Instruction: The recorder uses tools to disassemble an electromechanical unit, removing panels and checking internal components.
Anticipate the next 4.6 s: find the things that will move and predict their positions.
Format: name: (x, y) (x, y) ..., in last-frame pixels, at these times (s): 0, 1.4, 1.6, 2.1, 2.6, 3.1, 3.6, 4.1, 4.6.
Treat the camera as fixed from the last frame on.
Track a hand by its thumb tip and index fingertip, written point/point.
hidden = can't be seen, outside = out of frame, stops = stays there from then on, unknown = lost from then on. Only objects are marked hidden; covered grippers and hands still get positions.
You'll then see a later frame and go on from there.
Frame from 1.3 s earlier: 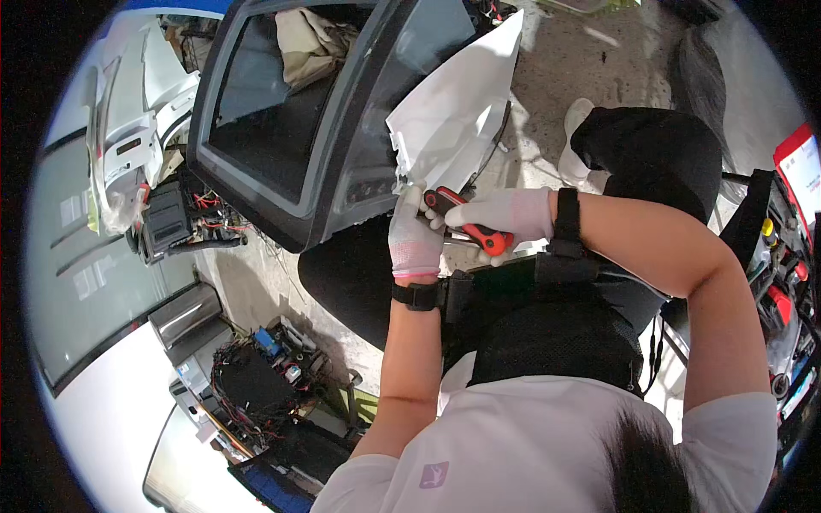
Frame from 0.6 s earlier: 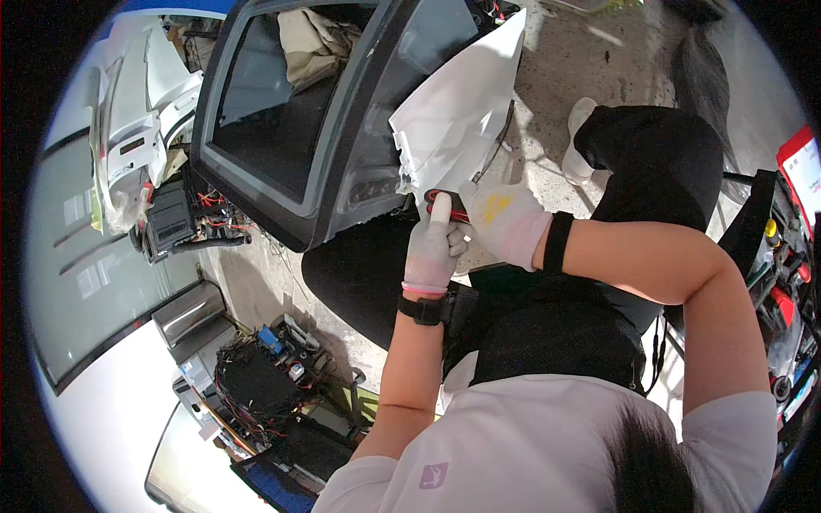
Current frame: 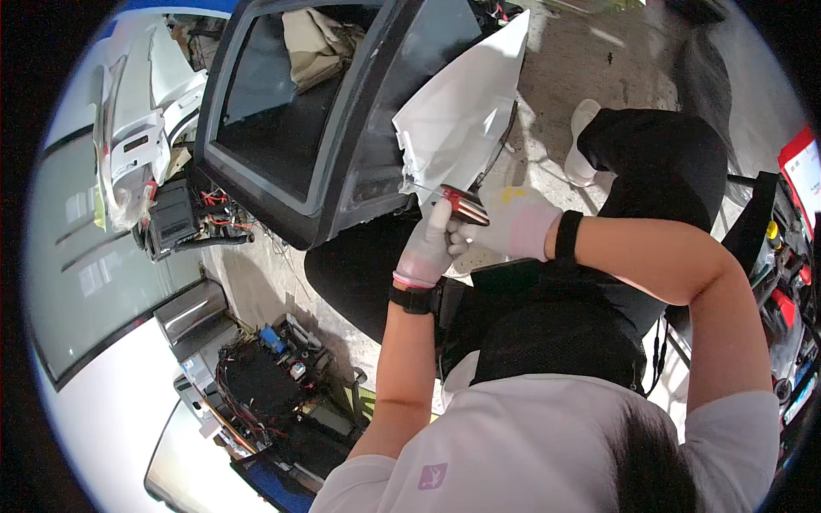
left hand: (442, 194)/(465, 207) (435, 195)/(455, 197) (426, 205)/(452, 202) (438, 196)/(460, 195) (448, 197)/(455, 221) (443, 197)/(468, 189) (446, 197)/(458, 210) (431, 198)/(464, 200) (440, 194)/(461, 209)
right hand: (465, 233)/(489, 215) (449, 221)/(463, 233) (457, 250)/(464, 244) (455, 234)/(473, 249) (478, 227)/(483, 203) (454, 228)/(483, 238) (472, 229)/(495, 211) (449, 230)/(479, 261) (453, 227)/(487, 238)

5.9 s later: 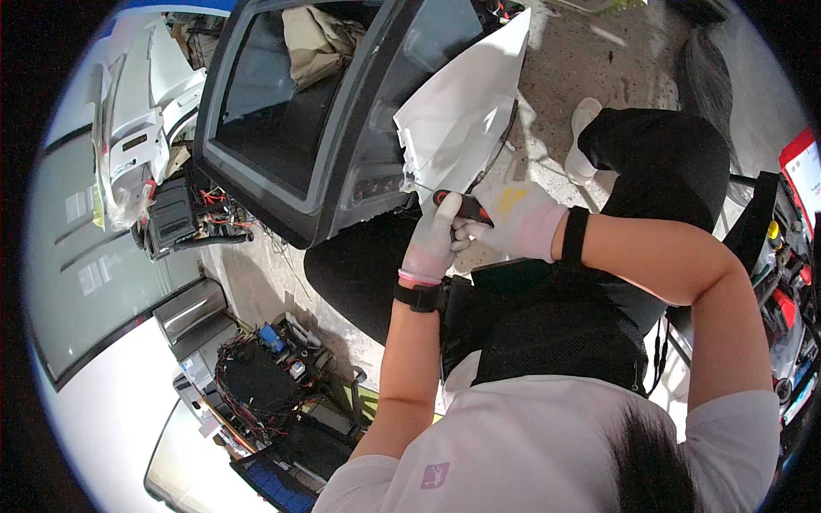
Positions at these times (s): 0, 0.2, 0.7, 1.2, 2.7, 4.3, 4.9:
red and black folding hex key set: (472, 212) (472, 229) (473, 208) (475, 208) (471, 218) (470, 212) (467, 224)
left hand: (453, 194)/(463, 206) (442, 199)/(464, 202) (459, 195)/(468, 216) (446, 197)/(471, 205) (438, 199)/(457, 203) (427, 195)/(445, 219) (435, 202)/(452, 197)
right hand: (464, 226)/(481, 201) (451, 219)/(475, 234) (470, 229)/(499, 217) (457, 215)/(483, 214) (463, 235)/(482, 238) (471, 234)/(490, 213) (459, 245)/(476, 238)

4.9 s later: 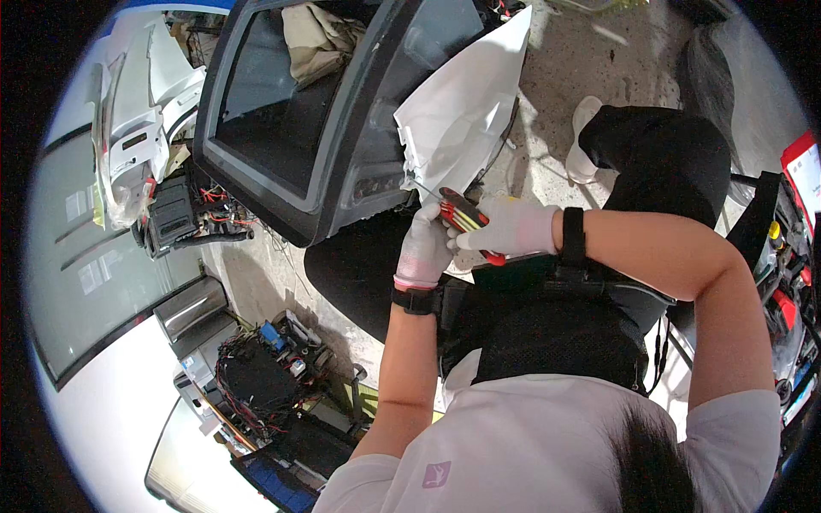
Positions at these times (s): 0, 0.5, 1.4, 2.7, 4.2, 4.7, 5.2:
red and black folding hex key set: (468, 221) (469, 208) (471, 209) (478, 207) (481, 208) (474, 205) (471, 207)
left hand: (436, 198)/(453, 193) (431, 190)/(453, 188) (411, 180)/(420, 178) (408, 179)/(416, 172) (432, 186)/(432, 185) (419, 206)/(425, 210) (417, 200)/(429, 200)
right hand: (460, 242)/(477, 235) (459, 215)/(473, 224) (467, 235)/(492, 221) (486, 232)/(504, 206) (490, 236)/(505, 209) (483, 232)/(499, 207) (477, 233)/(494, 210)

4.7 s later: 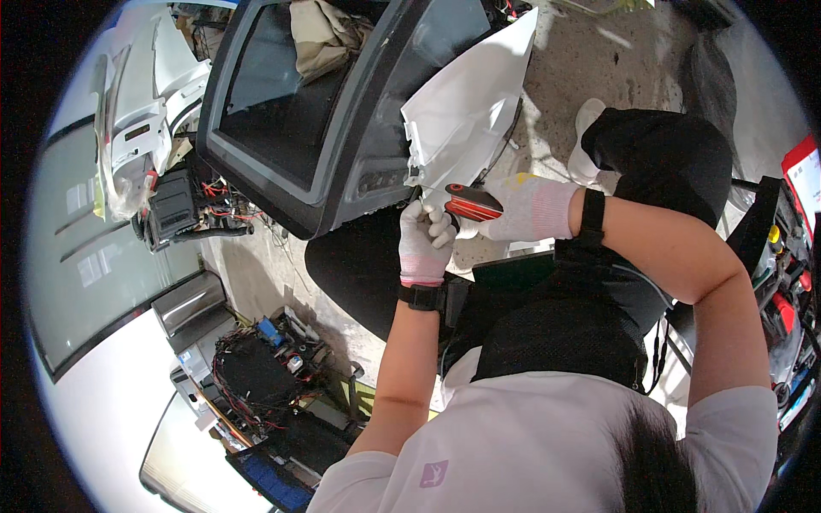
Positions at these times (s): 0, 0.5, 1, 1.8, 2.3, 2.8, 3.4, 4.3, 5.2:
red and black folding hex key set: (476, 204) (473, 205) (471, 207) (469, 204) (470, 206) (471, 223) (484, 212) (482, 186) (479, 189)
left hand: (422, 204)/(428, 207) (419, 198)/(431, 199) (423, 188)/(433, 190) (422, 181)/(430, 189) (460, 199)/(466, 218) (451, 204)/(463, 216) (453, 197)/(462, 217) (460, 192)/(463, 208) (459, 194)/(460, 213)
right hand: (484, 231)/(501, 206) (479, 231)/(496, 209) (476, 234)/(491, 206) (470, 226)/(485, 209) (474, 224)/(487, 207) (455, 218)/(473, 253) (463, 215)/(498, 225) (482, 207)/(482, 179) (486, 208)/(489, 175)

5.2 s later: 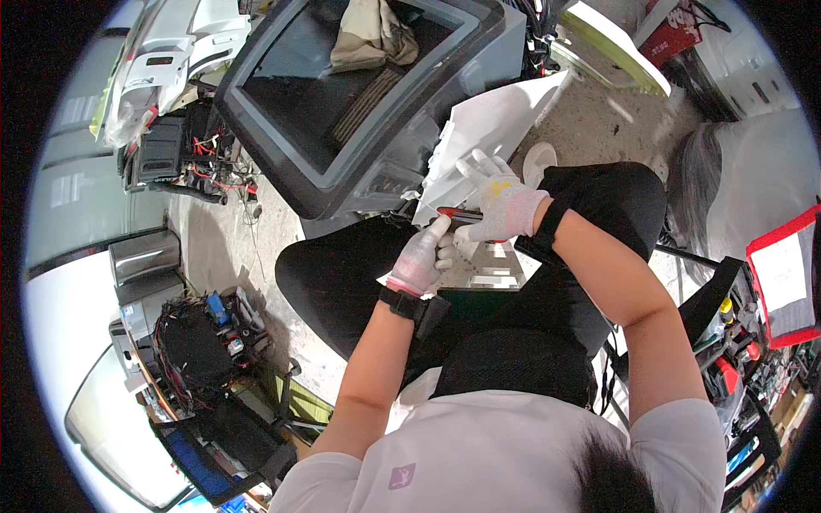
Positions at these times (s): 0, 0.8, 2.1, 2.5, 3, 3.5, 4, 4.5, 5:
red and black folding hex key set: (464, 217) (466, 221) (471, 235) (467, 231) (463, 245) (456, 238) (460, 241) (458, 232) (470, 221)
left hand: (446, 218)/(441, 235) (444, 217)/(448, 233) (441, 227)/(452, 214) (434, 221)/(459, 221) (437, 223)/(456, 229) (454, 218)/(461, 224) (444, 222)/(462, 216) (458, 213)/(469, 226) (458, 214)/(468, 223)
right hand: (468, 236)/(476, 207) (470, 241)/(474, 213) (457, 224)/(455, 247) (450, 246)/(453, 245) (448, 227)/(438, 245) (450, 256)/(467, 234) (449, 252)/(462, 270) (454, 247)/(470, 236) (465, 242)/(486, 230)

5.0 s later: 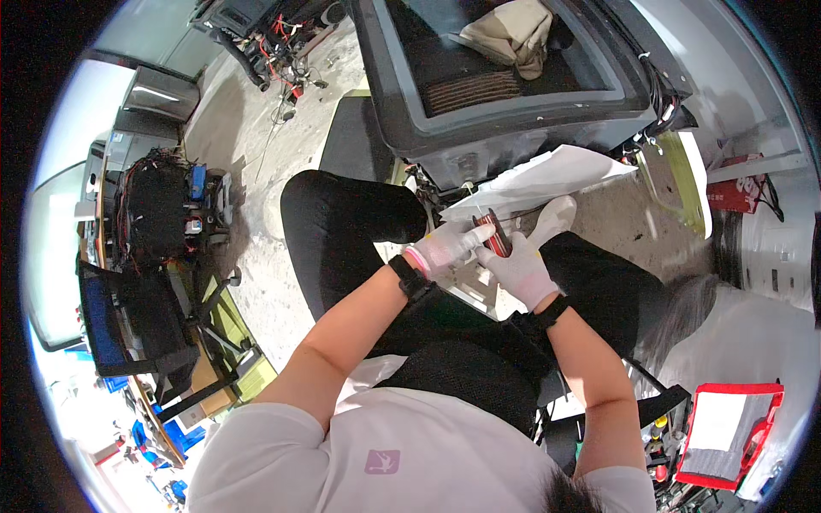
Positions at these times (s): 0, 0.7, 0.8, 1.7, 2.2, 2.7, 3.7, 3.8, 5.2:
left hand: (490, 227)/(490, 239) (482, 210)/(477, 236) (483, 213)/(483, 237) (500, 225)/(501, 221) (496, 223)/(496, 221) (486, 205)/(493, 226) (493, 223)/(502, 244) (493, 224)/(502, 244) (495, 227)/(498, 221)
right hand: (482, 253)/(502, 254) (485, 246)/(490, 241) (485, 250)/(495, 250) (494, 243)/(500, 237) (492, 251)/(505, 250) (487, 243)/(491, 253) (500, 230)/(484, 245) (499, 233)/(485, 248) (487, 250)/(505, 248)

